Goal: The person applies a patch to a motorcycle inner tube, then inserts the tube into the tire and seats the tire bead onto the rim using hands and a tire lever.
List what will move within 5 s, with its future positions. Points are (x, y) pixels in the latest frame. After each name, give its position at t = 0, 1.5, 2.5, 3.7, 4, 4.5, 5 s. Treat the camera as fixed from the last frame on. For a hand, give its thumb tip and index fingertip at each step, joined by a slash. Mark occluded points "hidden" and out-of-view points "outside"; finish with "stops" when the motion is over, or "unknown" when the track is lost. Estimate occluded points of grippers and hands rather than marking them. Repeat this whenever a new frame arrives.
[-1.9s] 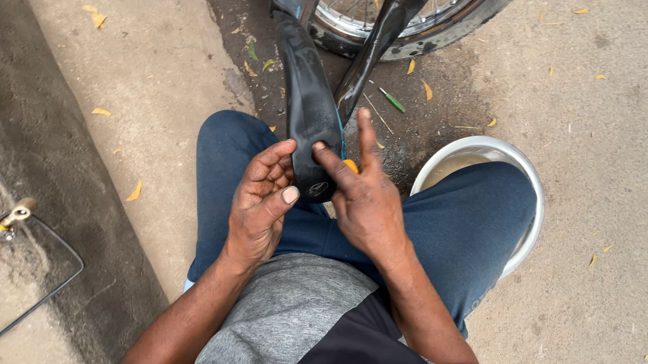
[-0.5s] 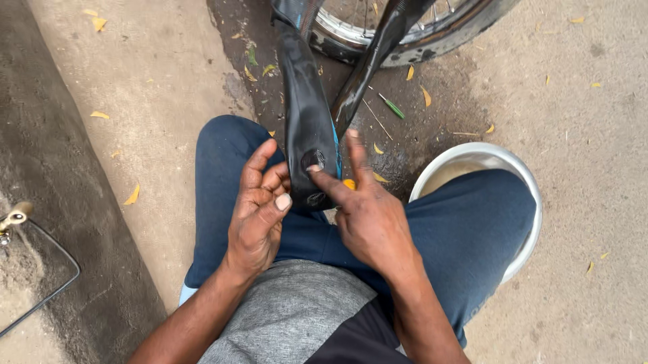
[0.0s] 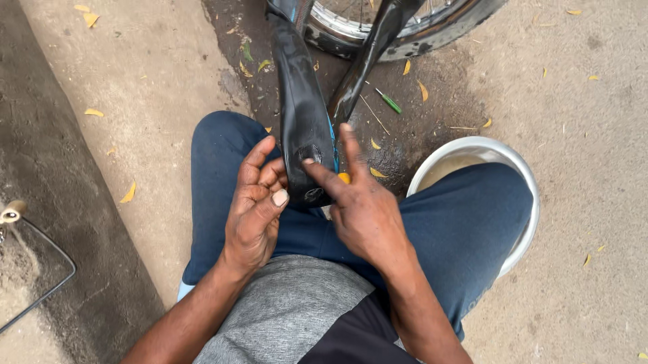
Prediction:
black rubber inner tube: (306, 113) (297, 116) (266, 127) (14, 287) stops
yellow and red glue tube: (344, 179) (347, 163) (347, 222) (227, 275) outside outside outside
left hand: (283, 187)/(272, 131) (277, 186)/(272, 134) (276, 178)/(275, 153) (310, 263)/(315, 242) (317, 244)/(317, 229) (315, 232)/(320, 222) (316, 231)/(321, 222)
right hand: (339, 201)/(305, 157) (340, 193)/(314, 149) (319, 167)/(321, 177) (214, 263)/(194, 204) outside outside outside

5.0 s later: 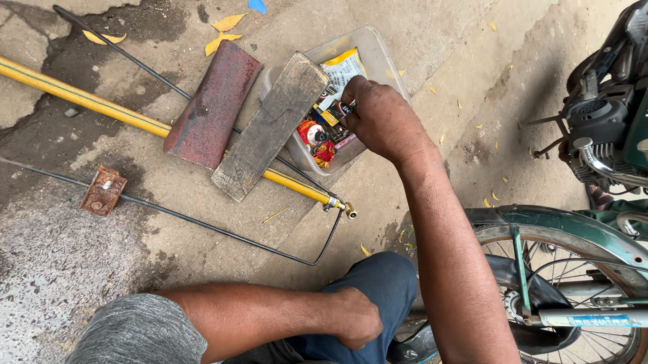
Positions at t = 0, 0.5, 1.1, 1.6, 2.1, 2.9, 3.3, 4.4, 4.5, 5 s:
small round rubber patch: hidden (316, 113) (316, 113) (386, 149) (464, 189) outside outside (448, 359) (453, 361) (452, 363)
blue patch backing film: hidden (316, 113) (316, 113) hidden hidden outside outside (448, 359) stops
left hand: (358, 338)/(358, 335) (358, 339)/(359, 337) (353, 340)/(354, 336) (358, 342)/(361, 339) (353, 326)/(352, 314) (439, 354)/(431, 357) (462, 358)/(453, 358) (448, 358)/(445, 355) (449, 357)/(445, 357) (450, 360)/(449, 353)
right hand: (345, 117)/(350, 98) (345, 93)/(356, 82) (328, 121)/(316, 100) (327, 114)/(318, 112) (468, 199)/(465, 197) outside outside outside outside outside/(446, 363)

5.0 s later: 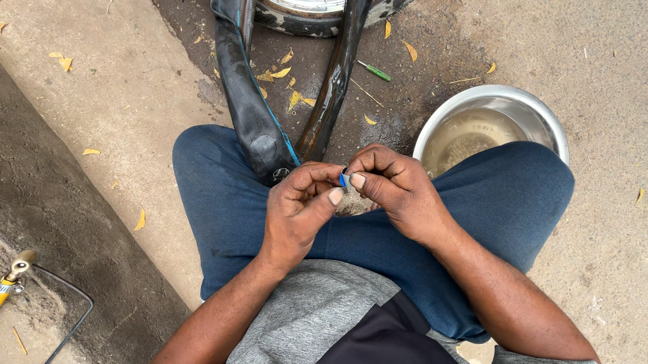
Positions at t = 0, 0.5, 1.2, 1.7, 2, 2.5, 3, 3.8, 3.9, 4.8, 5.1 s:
black rubber inner tube: (248, 109) (248, 109) (250, 106) (228, 103) (229, 104) (223, 105) (255, 98) (263, 93) stops
small round rubber patch: (346, 181) (368, 150) (323, 149) (286, 144) (280, 149) (274, 154) (289, 149) (294, 146) stops
blue patch backing film: (342, 181) (185, 80) hidden hidden hidden hidden hidden (235, 145) stops
left hand: (336, 189)/(340, 173) (229, 99)/(189, 80) (250, 126)/(263, 117) (244, 127)/(260, 115) (246, 130)/(260, 119) (243, 130)/(256, 119) (266, 137)/(276, 120) (288, 169)/(292, 123) (289, 171)/(292, 122) (277, 172)/(287, 120) (275, 169)/(285, 119)
right hand: (354, 180)/(350, 182) (381, 147)/(376, 149) (337, 160)/(338, 154) (299, 155)/(296, 148) (292, 161)/(289, 153) (294, 183)/(281, 168) (297, 137)/(303, 126) (298, 138)/(297, 126) (297, 139)/(296, 126) (296, 140)/(308, 121) (301, 142)/(304, 124)

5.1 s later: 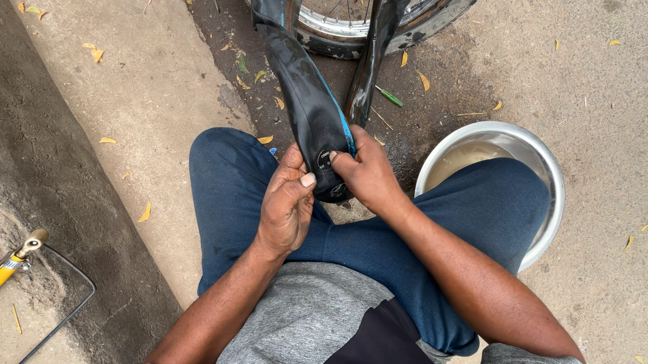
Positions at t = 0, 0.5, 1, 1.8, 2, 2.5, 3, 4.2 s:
left hand: (308, 179)/(319, 131) (308, 179)/(319, 131) (297, 177)/(320, 135) (304, 177)/(321, 126) (298, 176)/(323, 125) (294, 178)/(320, 124) (286, 172)/(321, 120) (287, 179)/(318, 127)
right hand: (330, 155)/(333, 137) (327, 156)/(329, 136) (322, 167)/(343, 133) (335, 161)/(338, 133) (342, 160)/(331, 133) (344, 159)/(328, 128) (339, 148)/(331, 128) (321, 163)/(339, 129)

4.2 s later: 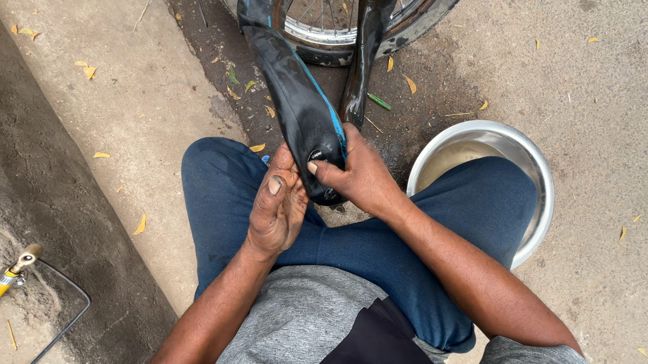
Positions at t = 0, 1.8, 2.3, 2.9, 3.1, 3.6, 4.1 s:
black rubber inner tube: (304, 106) hidden hidden outside stops
right hand: (312, 166)/(330, 133) (515, 68)/(495, 62) (445, 95)/(439, 89) (447, 131)/(448, 120) (550, 121)/(551, 106) (569, 187)/(564, 185) (625, 274)/(568, 265)

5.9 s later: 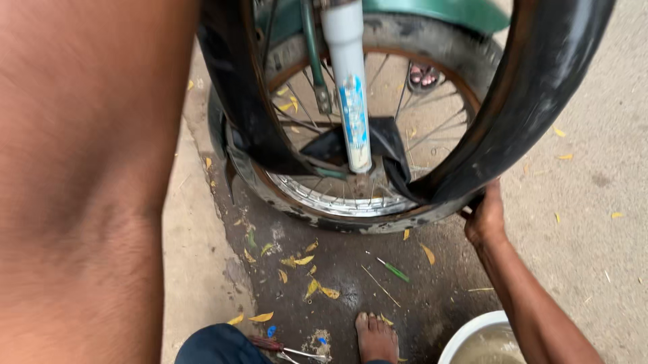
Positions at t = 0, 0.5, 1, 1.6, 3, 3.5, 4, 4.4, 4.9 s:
spoked motorcycle wheel with tire: (359, 142) (327, 141) (330, 138) (342, 126) (340, 136) (340, 131) (340, 131) (341, 131) (343, 143)
right hand: (498, 175)/(478, 176) (499, 161)/(461, 144) (499, 176)/(465, 152) (468, 190)/(467, 180) (407, 237)/(443, 207) (349, 238)/(355, 227) (378, 240)/(394, 208) (369, 225)/(373, 221) (399, 220)/(420, 200)

